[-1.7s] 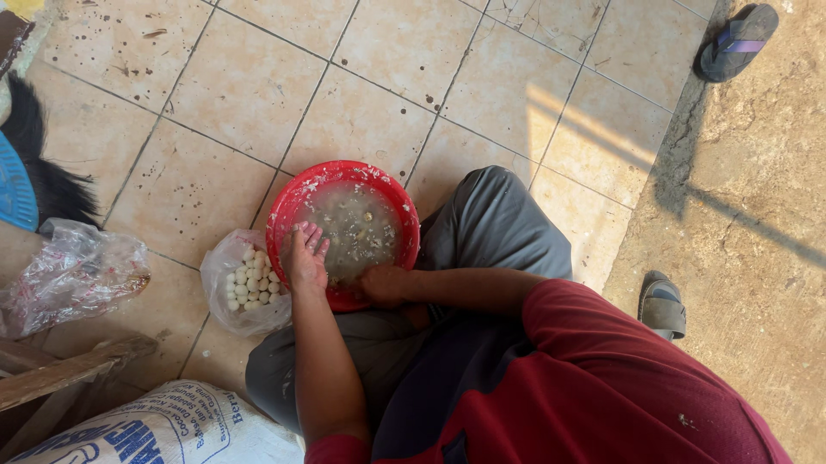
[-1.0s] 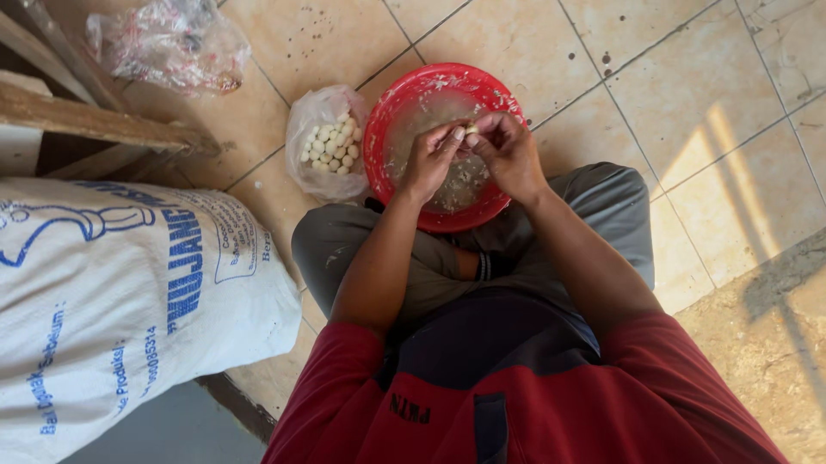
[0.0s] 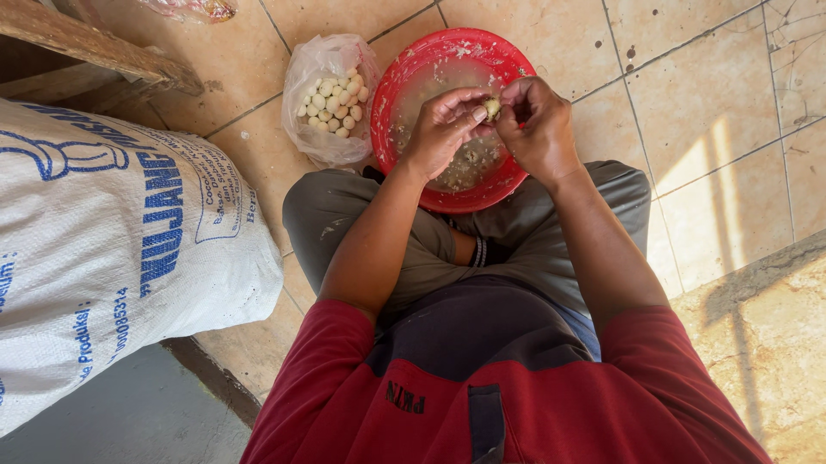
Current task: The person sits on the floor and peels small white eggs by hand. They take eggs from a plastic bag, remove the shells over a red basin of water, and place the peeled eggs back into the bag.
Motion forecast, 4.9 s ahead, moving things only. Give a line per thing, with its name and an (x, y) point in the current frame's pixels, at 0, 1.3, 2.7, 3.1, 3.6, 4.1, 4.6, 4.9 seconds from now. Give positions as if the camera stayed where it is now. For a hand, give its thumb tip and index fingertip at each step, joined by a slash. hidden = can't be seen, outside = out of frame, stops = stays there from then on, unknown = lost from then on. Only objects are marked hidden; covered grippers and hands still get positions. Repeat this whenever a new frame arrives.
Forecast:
left hand: (478, 112)/(487, 96) (480, 120)/(487, 98) (489, 127)/(491, 105) (489, 121)/(492, 98) (485, 122)/(485, 98) (488, 127)/(491, 112) (495, 132)/(500, 104) (494, 126)/(503, 106)

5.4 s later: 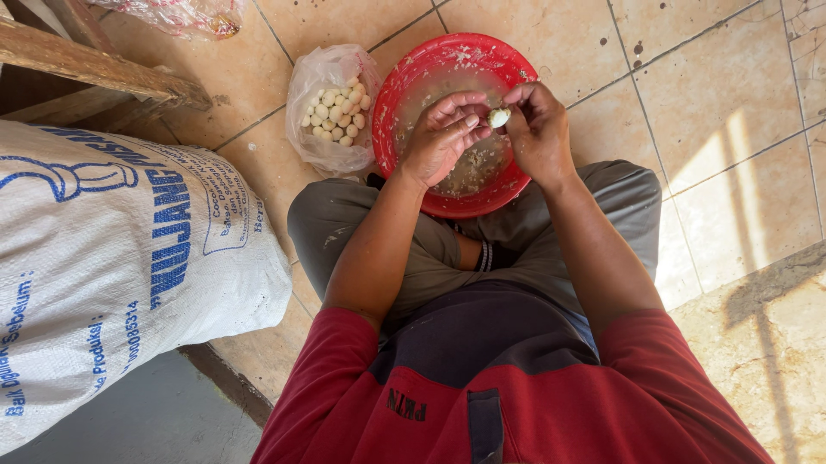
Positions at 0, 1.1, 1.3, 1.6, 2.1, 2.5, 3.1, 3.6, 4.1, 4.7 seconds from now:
small white quail egg: (498, 117) (479, 116) (481, 119) (482, 120) (488, 116) (486, 110) (492, 118) (492, 112) (489, 120) (489, 124)
left hand: (471, 117)/(479, 100) (471, 114)/(474, 104) (477, 117)/(478, 109) (478, 117)/(480, 109) (475, 116)/(483, 104) (472, 114)/(478, 99) (482, 129)/(481, 111) (476, 113)/(487, 98) (486, 125)/(497, 105) (482, 125)/(494, 112)
right hand: (510, 104)/(507, 98) (490, 118)/(487, 109) (493, 117)/(492, 108) (498, 112)/(503, 102) (511, 105)/(516, 97) (512, 117)/(507, 107) (504, 119)/(509, 112) (507, 117)/(512, 108) (536, 101)/(530, 98) (505, 126)/(501, 116)

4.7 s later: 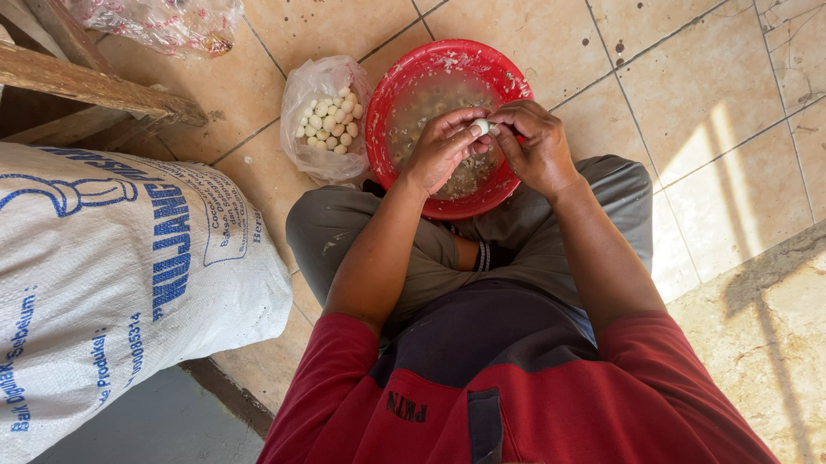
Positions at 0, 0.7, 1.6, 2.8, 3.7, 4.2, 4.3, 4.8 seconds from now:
small white quail egg: (480, 126) (297, 125) hidden hidden hidden hidden hidden hidden
red plastic basin: (450, 129) (450, 129) (450, 129) (439, 129) (465, 139) (446, 140) (447, 133) (455, 140)
left hand: (474, 128)/(485, 115) (281, 101)/(289, 101) (425, 147)/(424, 117) (354, 126)/(344, 109) (448, 156)/(450, 121) (456, 156)/(455, 125) (458, 155)/(453, 128) (442, 134)/(439, 124)
right hand: (496, 128)/(492, 118) (467, 133)/(466, 122) (436, 193)/(435, 178) (498, 144)/(495, 126) (532, 137)/(533, 124) (525, 141)/(532, 113) (523, 140)/(530, 113) (514, 140)/(523, 120)

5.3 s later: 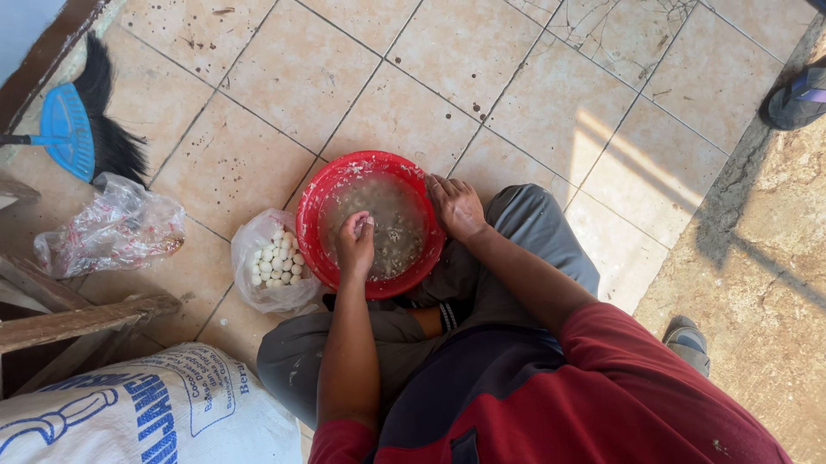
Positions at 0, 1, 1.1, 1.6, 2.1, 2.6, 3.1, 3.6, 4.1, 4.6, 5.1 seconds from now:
left hand: (368, 217)/(365, 210) (370, 216)/(367, 211) (369, 216)/(366, 211) (373, 218)/(360, 209) (330, 210)/(330, 205) (336, 205)/(339, 199) (338, 203)/(342, 199) (371, 211)/(369, 197) (379, 210)/(370, 197) (357, 210)/(358, 192) (364, 211)/(363, 195)
right hand: (430, 193)/(429, 176) (430, 187)/(428, 173) (425, 189)/(423, 175) (431, 199)/(417, 176) (386, 280)/(379, 273) (384, 288)/(370, 278) (378, 280)/(367, 276) (382, 203)/(375, 194) (374, 205)/(371, 197) (378, 186)/(377, 181) (361, 204)/(359, 201)

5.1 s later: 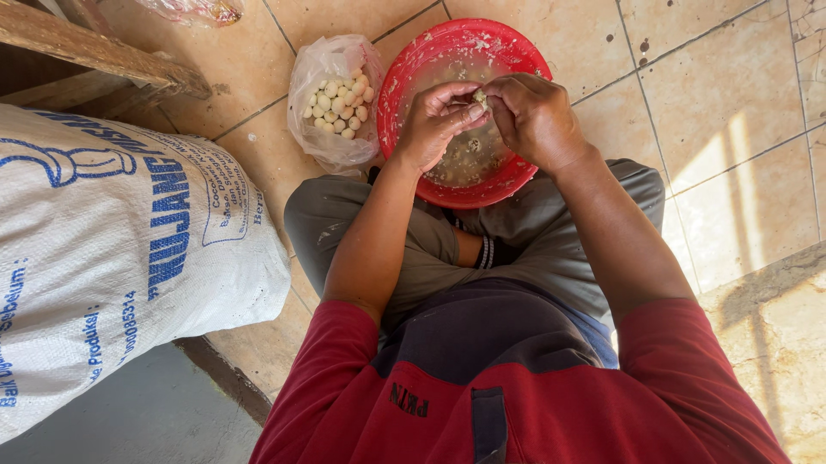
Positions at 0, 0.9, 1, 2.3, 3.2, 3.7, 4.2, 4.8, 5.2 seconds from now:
small white quail egg: (480, 98) (486, 106) (487, 105) (486, 101) (487, 95) (496, 101) (491, 97) (490, 100) (491, 104)
left hand: (476, 108)/(483, 88) (481, 114)/(487, 92) (482, 115)/(489, 92) (488, 117)/(479, 98) (476, 103)/(482, 80) (488, 115)/(490, 95) (479, 110)/(486, 82) (490, 115)/(487, 89) (490, 119)/(489, 90)
right hand: (492, 98)/(494, 94) (498, 101)/(497, 96) (500, 100)/(503, 97) (497, 103)/(498, 95) (518, 98)/(517, 85) (508, 96)/(508, 88) (521, 81)/(519, 78) (503, 103)/(506, 96) (502, 115)/(503, 100)

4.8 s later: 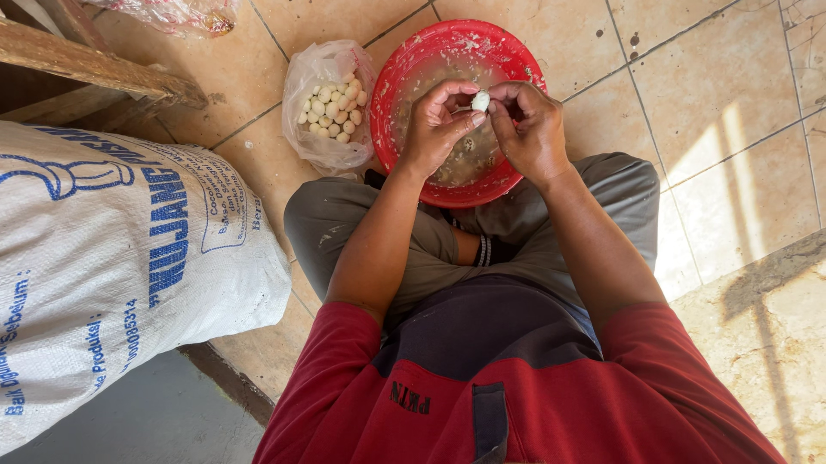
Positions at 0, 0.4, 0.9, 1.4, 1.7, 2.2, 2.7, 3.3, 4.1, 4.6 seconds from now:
right hand: (493, 104)/(495, 97) (491, 117)/(492, 102) (501, 102)/(504, 97) (509, 100)/(508, 95) (499, 111)/(498, 99) (501, 102)/(499, 97) (505, 105)/(505, 99) (496, 113)/(496, 107) (521, 105)/(510, 93) (498, 112)/(500, 105)

